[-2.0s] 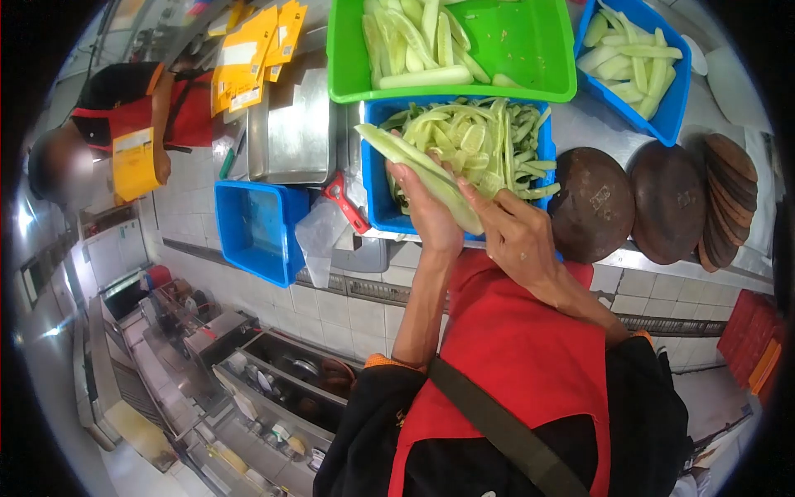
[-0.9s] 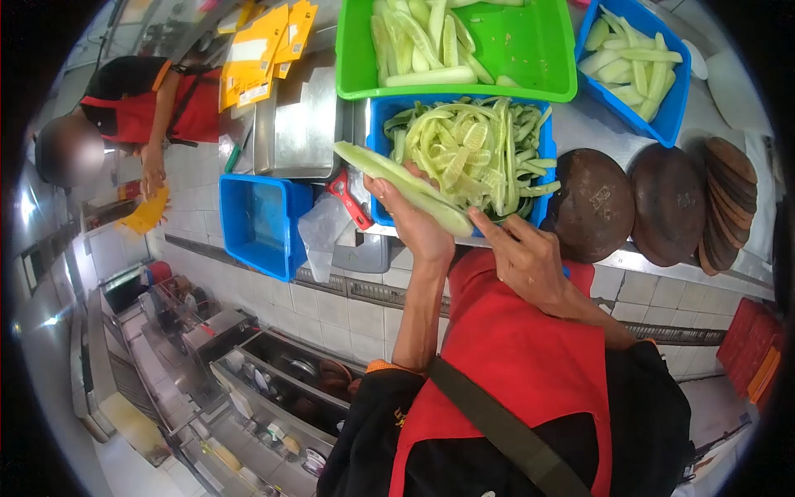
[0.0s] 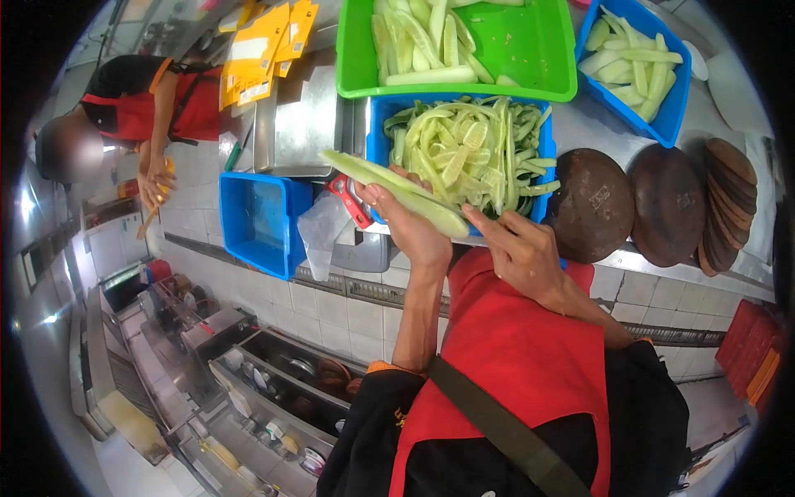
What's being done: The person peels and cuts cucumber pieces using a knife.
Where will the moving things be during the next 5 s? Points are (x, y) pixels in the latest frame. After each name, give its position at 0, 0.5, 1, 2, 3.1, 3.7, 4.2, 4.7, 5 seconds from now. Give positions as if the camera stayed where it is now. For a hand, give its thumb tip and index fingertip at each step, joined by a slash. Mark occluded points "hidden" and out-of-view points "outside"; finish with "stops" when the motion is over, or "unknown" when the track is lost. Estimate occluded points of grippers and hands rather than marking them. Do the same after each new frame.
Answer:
blue-handled knife: (460, 212) (459, 217) (470, 189) (442, 180) (505, 202) (652, 195) (602, 177) (602, 161) (595, 154)
peeled cucumber slice: (397, 191) (401, 193) (417, 203) (422, 187) (445, 209) (620, 69) stops
long tapered peeled cucumber slice: (476, 66) (476, 66) (476, 66) (476, 66) (476, 66) (476, 66) (486, 62) (495, 58) (496, 25)
left hand: (372, 185)/(365, 163) (375, 184)/(376, 164) (395, 185)/(407, 166) (367, 175)/(413, 144) (395, 161)/(408, 148) (470, 53)/(470, 41) (498, 61)/(497, 50) (493, 68)/(496, 54) outside
right hand: (497, 231)/(471, 207) (492, 230)/(467, 205) (443, 218)/(442, 191) (471, 211)/(445, 171) (479, 225)/(480, 205) (685, 133)/(673, 119) (609, 123)/(598, 118) (609, 108)/(595, 105) (615, 128)/(580, 115)

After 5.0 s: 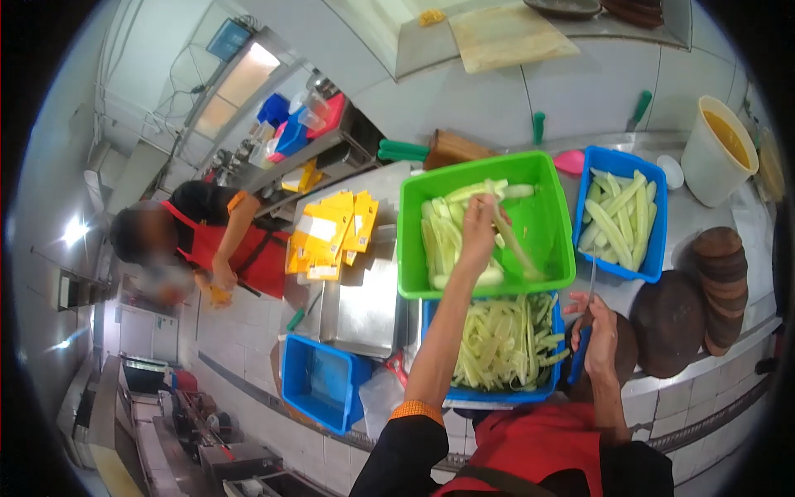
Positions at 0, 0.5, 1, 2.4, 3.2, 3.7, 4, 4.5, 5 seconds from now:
blue-handled knife: (586, 323) (531, 354) (503, 340) (488, 327) (491, 356) (486, 369) (478, 370) (475, 391) (484, 383)
long tapered peeled cucumber slice: (512, 242) (484, 326) (458, 389) (483, 365) (474, 364) (464, 356) (457, 337) stops
left hand: (488, 195)/(496, 203) (445, 288)/(462, 262) (445, 382)/(436, 343) (486, 395)/(474, 356) (439, 392)/(464, 349) (404, 383)/(461, 345) (391, 376)/(447, 335) (387, 371)/(447, 330) (460, 349)/(445, 331)
right hand: (598, 299)/(574, 296) (503, 366)/(509, 339) (512, 342)/(507, 333) (495, 339)/(496, 333) (490, 358)/(494, 355) (487, 372)/(489, 370) (483, 374)/(488, 373) (480, 392)/(485, 394) (491, 389)/(491, 400)

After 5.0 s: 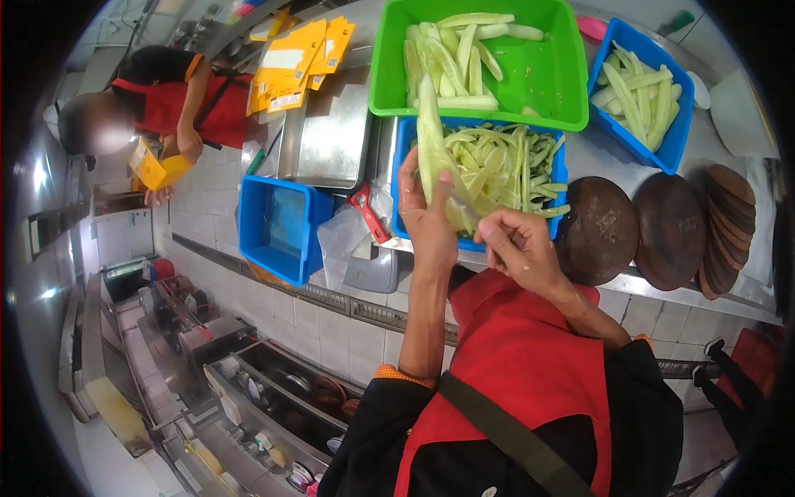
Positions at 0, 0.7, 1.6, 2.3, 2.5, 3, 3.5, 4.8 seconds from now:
blue-handled knife: (472, 216) (487, 213) (470, 213) (478, 243) (482, 246) (526, 198) (476, 222) (473, 204)
long tapered peeled cucumber slice: (436, 155) (423, 174) (419, 186) (415, 177) (416, 178) (411, 181) (410, 185) (418, 183)
left hand: (442, 168)/(425, 145) (436, 175)/(423, 141) (385, 182)/(422, 177) (390, 178)/(417, 166) (383, 182)/(424, 166) (378, 179)/(395, 152) (373, 179)/(407, 160) (394, 189)/(429, 154)
right hand: (481, 226)/(479, 243) (494, 230)/(488, 196) (489, 241)/(473, 211) (480, 252)/(468, 231) (476, 252)/(462, 234) (531, 204)/(522, 173) (497, 242)/(480, 217) (494, 235)/(475, 199)

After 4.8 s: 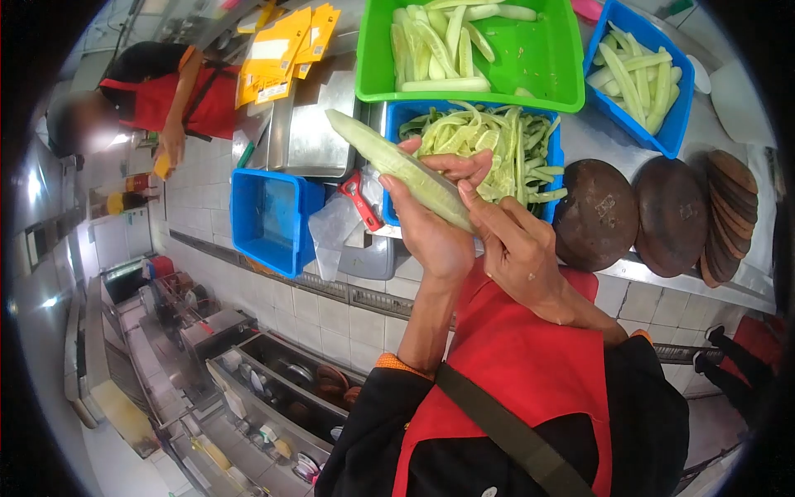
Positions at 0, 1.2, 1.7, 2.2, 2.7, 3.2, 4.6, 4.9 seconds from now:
blue-handled knife: (462, 190) (459, 186) (456, 187) (460, 205) (465, 181) (477, 199) (716, 76) (656, 146)
long tapered peeled cucumber slice: (402, 170) (410, 176) (415, 171) (412, 169) (422, 171) (421, 180) (628, 66) (641, 66)
left hand: (378, 178)/(414, 139) (396, 187)/(426, 151) (398, 183)/(433, 149) (403, 184)/(445, 154) (408, 181)/(442, 147) (392, 176)/(421, 151) (486, 199)/(475, 199) (476, 142)/(475, 122)
right hand: (486, 222)/(464, 185) (482, 222)/(466, 184) (481, 214)/(463, 178) (472, 214)/(458, 187) (487, 215)/(468, 180) (502, 226)/(481, 196) (694, 44)/(694, 47) (676, 113)/(653, 95)

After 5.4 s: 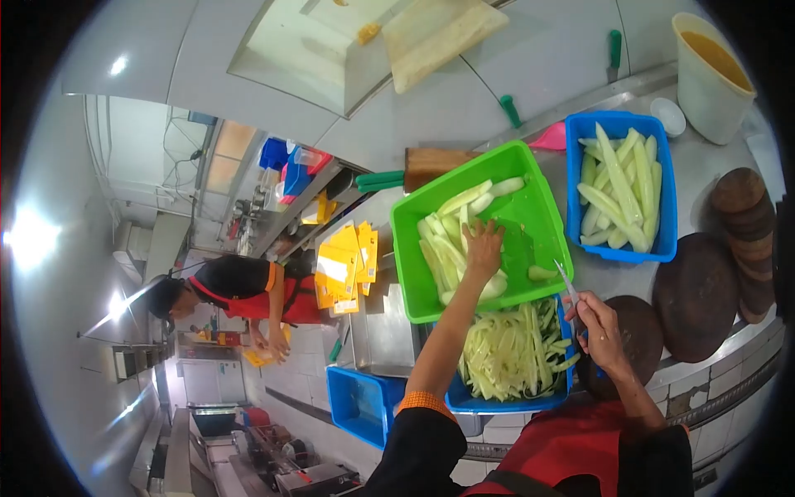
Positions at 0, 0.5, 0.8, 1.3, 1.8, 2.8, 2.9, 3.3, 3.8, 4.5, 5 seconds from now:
blue-handled knife: (574, 302) (572, 302) (537, 323) (449, 389) (448, 396) (487, 380) (491, 379) (472, 391) (469, 404) (477, 413) (477, 409)
short peeled cucumber slice: (486, 235) (485, 233) (469, 333) (437, 420) (444, 434) (463, 397) (460, 399) (452, 395) (435, 412) (436, 407) (447, 382)
left hand: (492, 248)/(500, 229) (480, 219)/(479, 217) (454, 317)/(469, 304) (419, 406)/(438, 379) (431, 420)/(447, 386) (486, 410)/(459, 373) (486, 408)/(461, 378) (473, 403)/(451, 375) (387, 421)/(437, 374) (391, 410)/(440, 371) (411, 389)/(446, 356)
right hand: (582, 302)/(567, 302) (574, 280)/(562, 282) (536, 323)/(530, 323) (458, 390)/(450, 380) (465, 398)/(449, 391) (488, 370)/(484, 359) (484, 376)/(483, 369) (478, 395)/(477, 388) (476, 409)/(477, 404) (481, 418)/(486, 416) (483, 416)/(489, 419)

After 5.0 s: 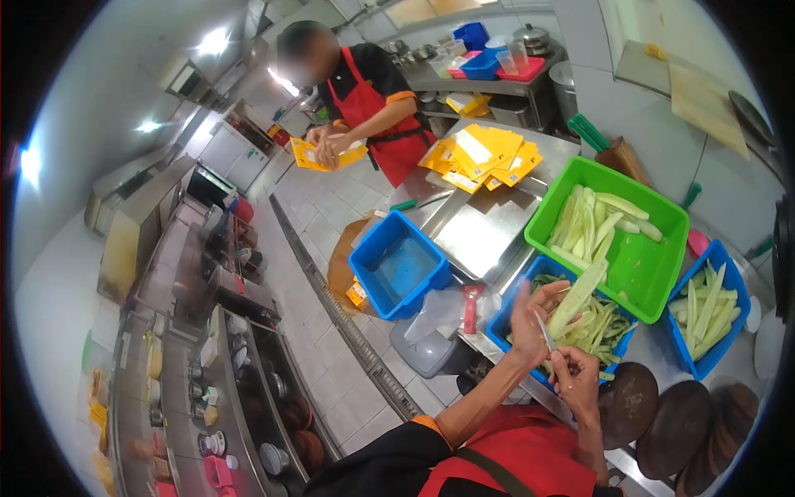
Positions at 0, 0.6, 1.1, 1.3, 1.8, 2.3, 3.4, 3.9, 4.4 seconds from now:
blue-handled knife: (550, 345) (578, 348) (606, 334) (571, 331) (559, 319) (557, 327) (580, 385) (649, 376) (605, 358)
short peeled cucumber slice: (576, 298) (579, 313) (525, 296) (531, 306) (544, 305) (543, 301) (568, 322) (709, 308) (709, 308)
left hand: (523, 282)/(567, 283) (569, 311)/(573, 293) (492, 268)/(533, 268) (495, 271)/(534, 262) (515, 283)/(552, 274) (516, 285)/(548, 282) (567, 302)/(578, 325) (606, 270)/(595, 260) (612, 256)/(608, 234)
right hand: (552, 355)/(548, 363) (567, 345)/(572, 341) (602, 342)/(599, 332) (573, 341)/(575, 327) (563, 335)/(565, 313) (556, 339)/(556, 326) (570, 353)/(569, 353) (689, 331)/(679, 323) (594, 349)/(602, 341)

